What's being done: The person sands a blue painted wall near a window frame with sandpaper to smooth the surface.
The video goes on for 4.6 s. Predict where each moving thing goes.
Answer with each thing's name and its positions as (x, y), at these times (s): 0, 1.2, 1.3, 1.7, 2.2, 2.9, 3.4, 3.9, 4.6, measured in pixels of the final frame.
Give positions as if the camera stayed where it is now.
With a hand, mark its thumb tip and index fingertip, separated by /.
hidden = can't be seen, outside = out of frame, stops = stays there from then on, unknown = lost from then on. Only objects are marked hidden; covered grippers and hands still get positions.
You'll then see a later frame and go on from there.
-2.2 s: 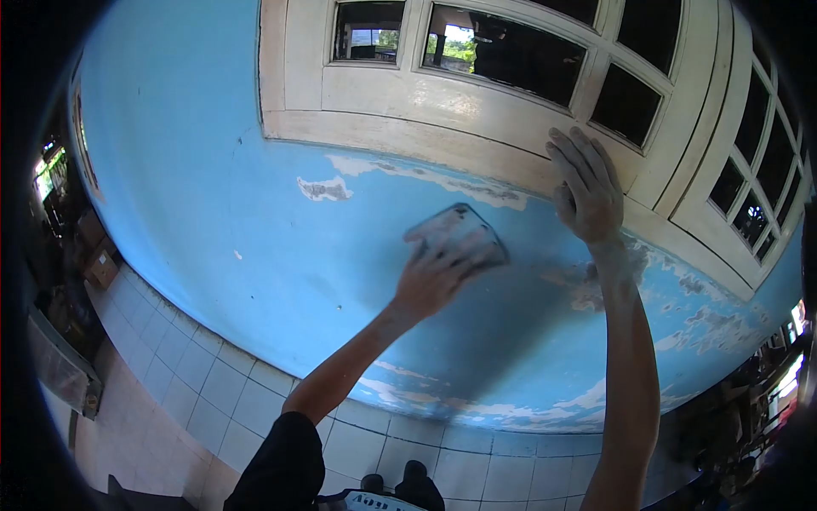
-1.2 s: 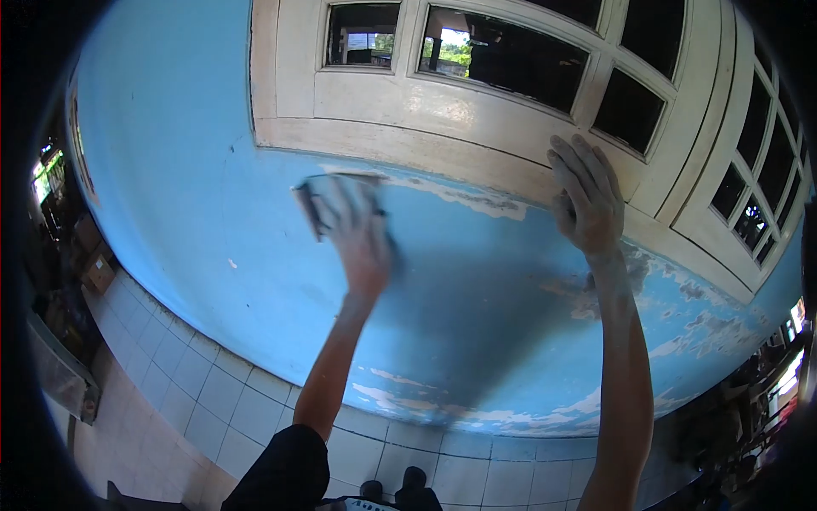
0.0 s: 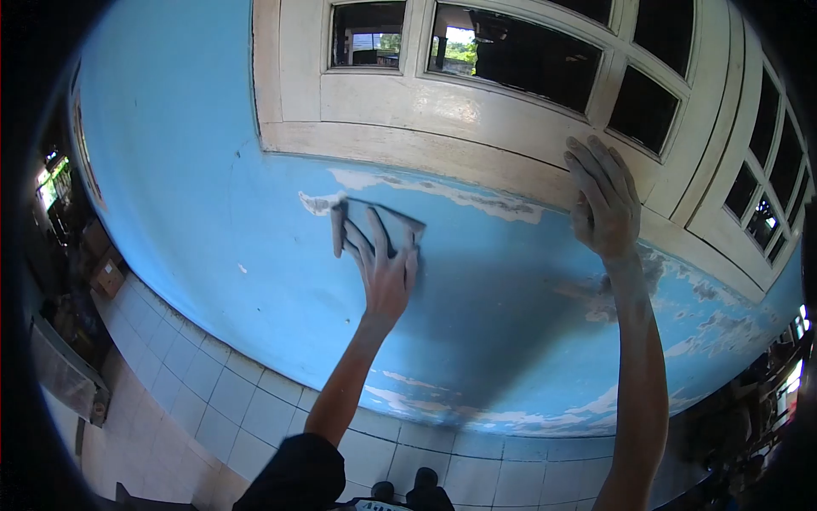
folded gray-blue sandpaper sheet: (377, 233) (378, 178) (386, 219) (383, 226) (362, 178) (382, 186) (371, 245) (346, 194) (364, 207)
left hand: (406, 240)/(399, 212) (421, 201)/(418, 170) (421, 240)/(417, 209) (418, 238)/(414, 207) (402, 197)/(401, 166) (423, 214)/(420, 181) (396, 260)/(393, 234) (387, 202)/(380, 171) (420, 230)/(422, 201)

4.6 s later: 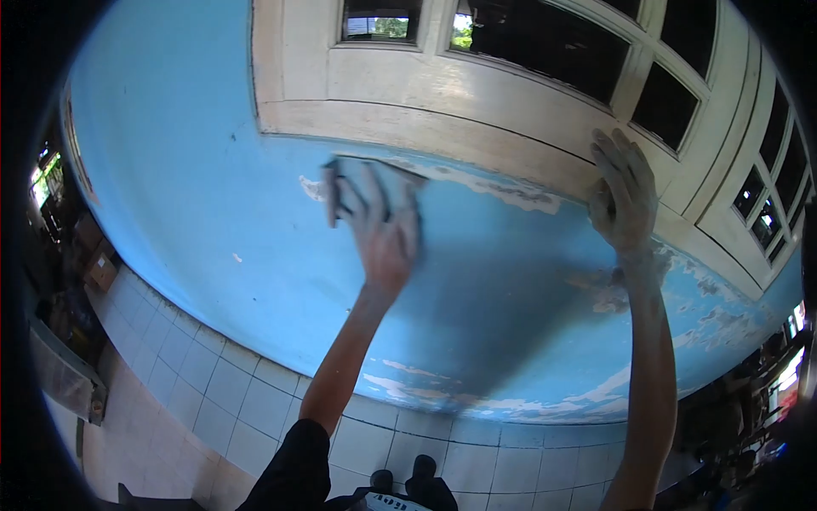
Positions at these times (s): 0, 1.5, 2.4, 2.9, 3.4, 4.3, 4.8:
folded gray-blue sandpaper sheet: (373, 193) (460, 240) (439, 231) (402, 239) (384, 240) (524, 258) (551, 270)
left hand: (431, 217)/(435, 187) (435, 292)/(440, 274) (308, 193)/(290, 164) (309, 196)/(294, 165) (278, 179)/(266, 149) stops
right hand: (609, 180)/(593, 148) (472, 255)/(441, 234) (379, 254)/(434, 213) (377, 243)/(420, 208) (391, 256)/(398, 217) (506, 262)/(529, 230) (522, 280)/(542, 255)

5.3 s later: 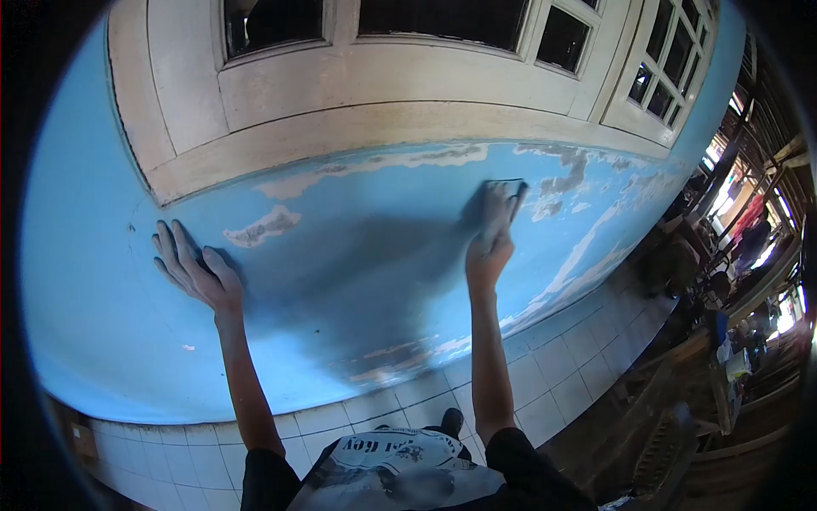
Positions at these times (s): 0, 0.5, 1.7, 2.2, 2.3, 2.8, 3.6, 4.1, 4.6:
folded gray-blue sandpaper sheet: (499, 211) (453, 207) (420, 204) (418, 212) (411, 212) (354, 223) (377, 211) (402, 206) (466, 202)
left hand: (202, 248)/(172, 221) (351, 153)/(373, 131) (391, 140)/(435, 131) (389, 127)/(429, 117) (388, 128)/(425, 119) (389, 133)/(414, 127) (392, 133)/(415, 119) (390, 141)/(417, 126) (395, 144)/(418, 124)
right hand: (487, 229)/(492, 194) (450, 219)/(457, 188) (397, 217)/(413, 190) (389, 230)/(401, 199) (384, 228)/(390, 201) (308, 248)/(321, 216) (329, 230)/(344, 198) (381, 229)/(394, 195) (422, 219)/(463, 182)

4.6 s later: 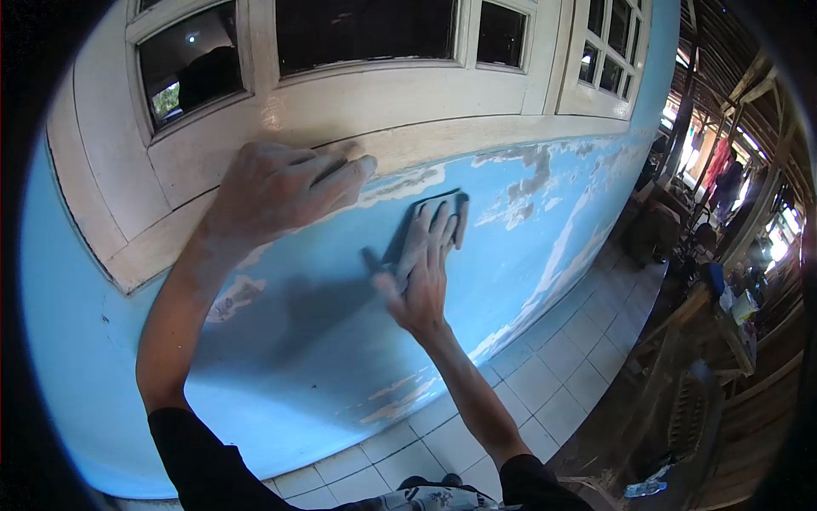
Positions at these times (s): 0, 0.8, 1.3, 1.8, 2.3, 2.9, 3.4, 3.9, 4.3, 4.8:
folded gray-blue sandpaper sheet: (433, 230) (469, 205) (453, 218) (449, 219) (457, 212) (423, 223) (458, 199) (449, 201) (488, 197) (495, 193)
left hand: (343, 187)/(362, 162) (342, 176)/(359, 168) (347, 182)/(356, 165) (337, 185)/(364, 165) (337, 187)/(362, 166) (331, 190)/(361, 168) (348, 187)/(373, 167) (360, 180)/(387, 158) (354, 185)/(387, 160) (354, 188)/(389, 161)
right hand: (391, 258)/(425, 210) (449, 215)/(482, 187) (432, 245)/(451, 202) (423, 229)/(476, 191) (417, 208)/(478, 186) (381, 238)/(439, 194) (412, 202)/(478, 175) (395, 216)/(453, 174) (456, 189)/(507, 183) (466, 182)/(513, 179)

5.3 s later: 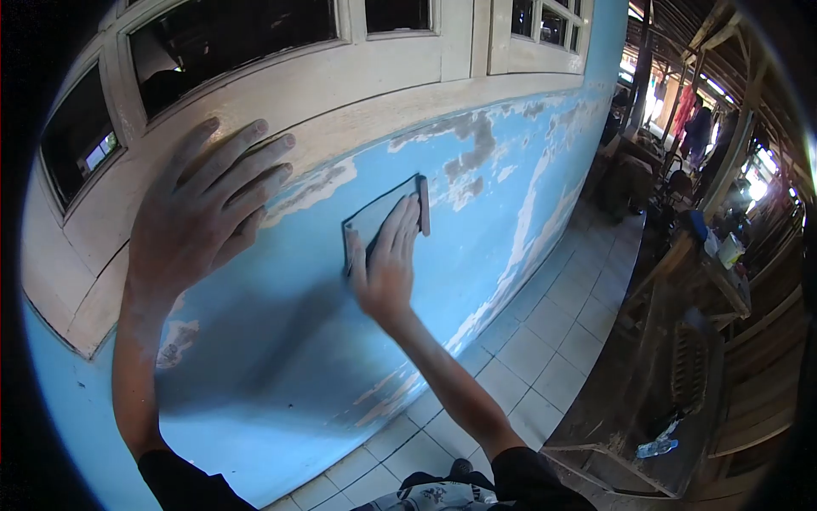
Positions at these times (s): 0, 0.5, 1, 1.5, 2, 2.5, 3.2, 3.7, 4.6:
folded gray-blue sandpaper sheet: (386, 227) (465, 185) (460, 155) (321, 272) (334, 236) (294, 270) (283, 289) (242, 324) (226, 333)
left hand: (252, 211)/(278, 171) (252, 212)/(277, 171) (248, 211)/(275, 175) (252, 212)/(277, 173) (254, 212)/(274, 174) (255, 202)/(274, 170) (252, 201)/(272, 171) (250, 196)/(273, 168) (241, 212)/(263, 195)
right hand: (356, 234)/(406, 201) (437, 184)/(470, 165) (433, 150)/(460, 120) (295, 297)/(320, 248) (298, 257)/(345, 209) (258, 280)/(309, 229) (272, 282)/(299, 252) (218, 323)/(251, 273) (196, 342)/(197, 313)

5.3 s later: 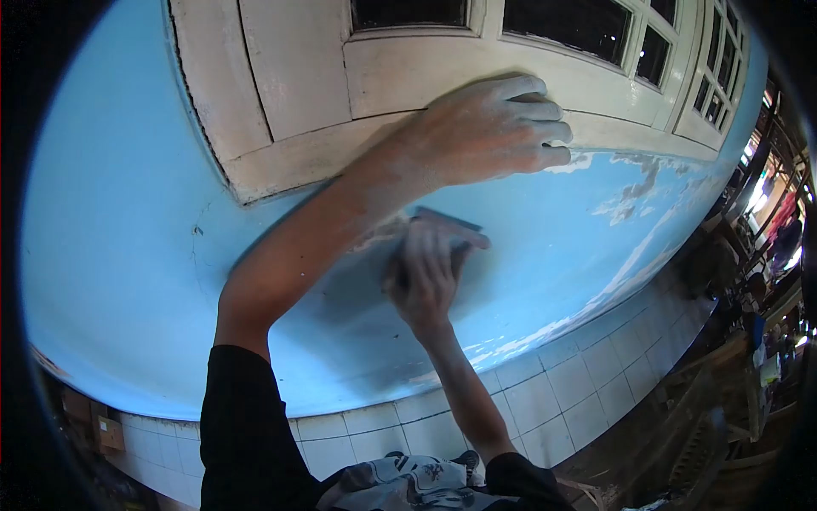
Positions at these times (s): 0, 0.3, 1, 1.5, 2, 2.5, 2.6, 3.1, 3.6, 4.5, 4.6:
folded gray-blue sandpaper sheet: (437, 249) (445, 245) (423, 255) (417, 258) (440, 232) (421, 270) (417, 250) (447, 239) (445, 238) (499, 228) (500, 231)
left hand: (530, 149)/(551, 149) (533, 152)/(552, 150) (533, 155)/(553, 154) (531, 160)/(551, 154) (529, 157)/(548, 151) (532, 160)/(552, 154) (534, 161)/(551, 154) (498, 150)/(530, 133) (456, 147)/(490, 125) (459, 145)/(500, 119) (461, 148)/(502, 122)
right hand: (375, 269)/(384, 240) (380, 265)/(397, 229) (376, 273)/(394, 236) (354, 284)/(396, 232) (372, 263)/(393, 215) (388, 296)/(382, 263) (377, 280)/(372, 242) (392, 267)/(419, 222) (395, 266)/(423, 217) (460, 232)/(494, 201) (467, 239)/(494, 205)

